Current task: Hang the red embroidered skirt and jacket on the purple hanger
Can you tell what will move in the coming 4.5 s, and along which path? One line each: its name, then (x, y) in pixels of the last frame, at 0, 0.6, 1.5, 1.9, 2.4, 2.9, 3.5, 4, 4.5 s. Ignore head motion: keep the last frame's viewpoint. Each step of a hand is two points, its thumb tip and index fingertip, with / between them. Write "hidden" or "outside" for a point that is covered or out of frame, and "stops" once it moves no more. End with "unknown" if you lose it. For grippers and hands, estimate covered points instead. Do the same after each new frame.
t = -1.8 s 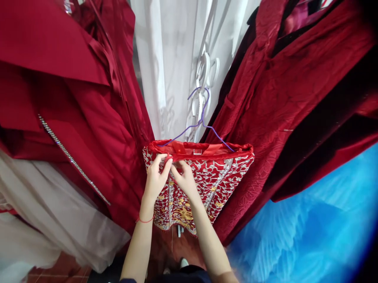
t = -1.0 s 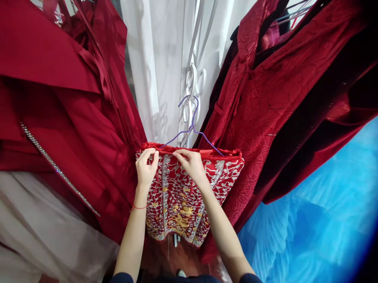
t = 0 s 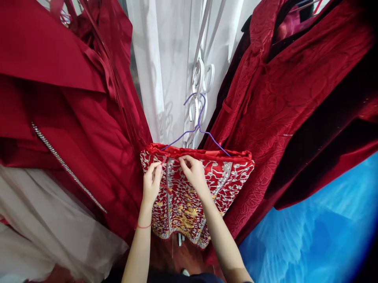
left hand: (161, 166)/(164, 165) (141, 165)/(146, 163) (171, 166)/(170, 166) (152, 157)/(152, 158) (149, 159)/(150, 159) (146, 155)/(144, 157) (147, 159)/(145, 157) (156, 152)/(153, 150) (150, 141)/(147, 143)
right hand: (180, 157)/(176, 162) (178, 171)/(171, 170) (171, 166)/(169, 163) (186, 158)/(184, 157) (187, 159)/(185, 159) (191, 160)/(188, 157) (201, 163)/(198, 161) (241, 161)/(243, 157) (242, 143)/(241, 145)

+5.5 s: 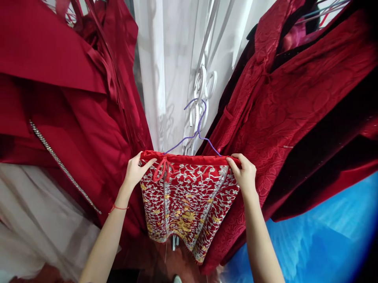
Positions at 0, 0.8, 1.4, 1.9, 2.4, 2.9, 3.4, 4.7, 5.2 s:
red embroidered skirt: (185, 200) (188, 199) (188, 199) (188, 199) (188, 199) (188, 199) (188, 199) (173, 211) (179, 202)
red and gold embroidered jacket: hidden hidden hidden hidden hidden hidden outside (117, 210) (171, 148)
left hand: (155, 159)/(152, 157) outside/(161, 277) unknown
right hand: (228, 159)/(228, 159) outside/(157, 270) unknown

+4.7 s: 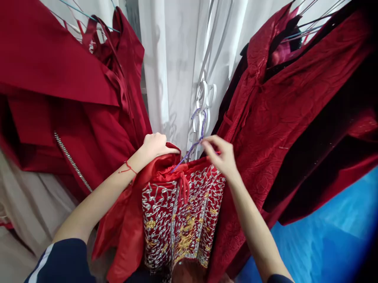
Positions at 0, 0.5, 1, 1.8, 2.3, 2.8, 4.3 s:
red embroidered skirt: (182, 214) (187, 206) stops
red and gold embroidered jacket: (130, 212) (178, 153) (166, 155) (179, 154) (175, 149) (167, 156) (163, 191)
left hand: (180, 151)/(162, 145) (184, 148)/(177, 147) (185, 138)/(173, 136) (162, 153)/(162, 149) (139, 140)/(143, 136) (146, 161)/(139, 160) (170, 166)/(159, 162)
right hand: (203, 145)/(198, 144) (186, 155)/(189, 156) (187, 159)/(194, 166) (202, 142)/(201, 144) (217, 135)/(214, 137) (217, 144)/(223, 148) unknown

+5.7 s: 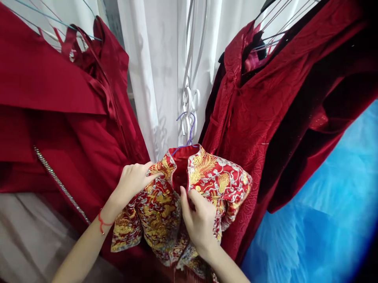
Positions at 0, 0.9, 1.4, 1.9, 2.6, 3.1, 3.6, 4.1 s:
red and gold embroidered jacket: (180, 204) (183, 190) (183, 189) (185, 189) (183, 190) (181, 204) (181, 218) (182, 220)
left hand: (162, 171)/(150, 171) (164, 175)/(158, 168) (172, 221)/(169, 224) unknown
right hand: (182, 191)/(184, 205) (197, 202)/(197, 203) unknown

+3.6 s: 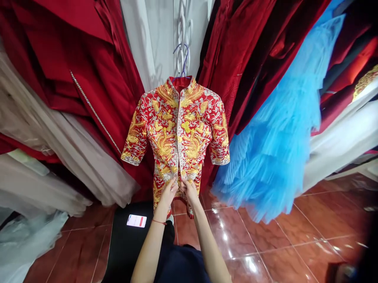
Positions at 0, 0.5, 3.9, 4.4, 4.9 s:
red and gold embroidered jacket: (178, 130) (179, 131) (182, 127) (181, 122) (182, 124)
left hand: (176, 178)/(172, 185) (178, 178)/(174, 182) (183, 163)/(183, 163) (180, 155)/(178, 157) (181, 146)/(179, 152)
right hand: (182, 177)/(187, 186) (183, 179)/(187, 185) (184, 136)/(181, 141) (183, 108)/(179, 114) (181, 98)/(177, 103)

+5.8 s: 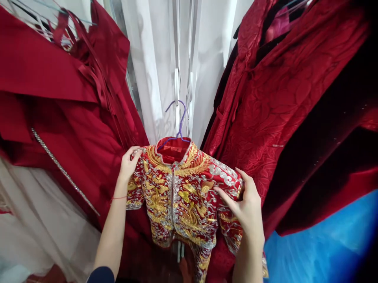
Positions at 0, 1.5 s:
red and gold embroidered jacket: (178, 197) (175, 185)
left hand: (141, 149)/(141, 148) (143, 159)/(137, 155)
right hand: (219, 185)/(235, 167) (224, 163)/(228, 163)

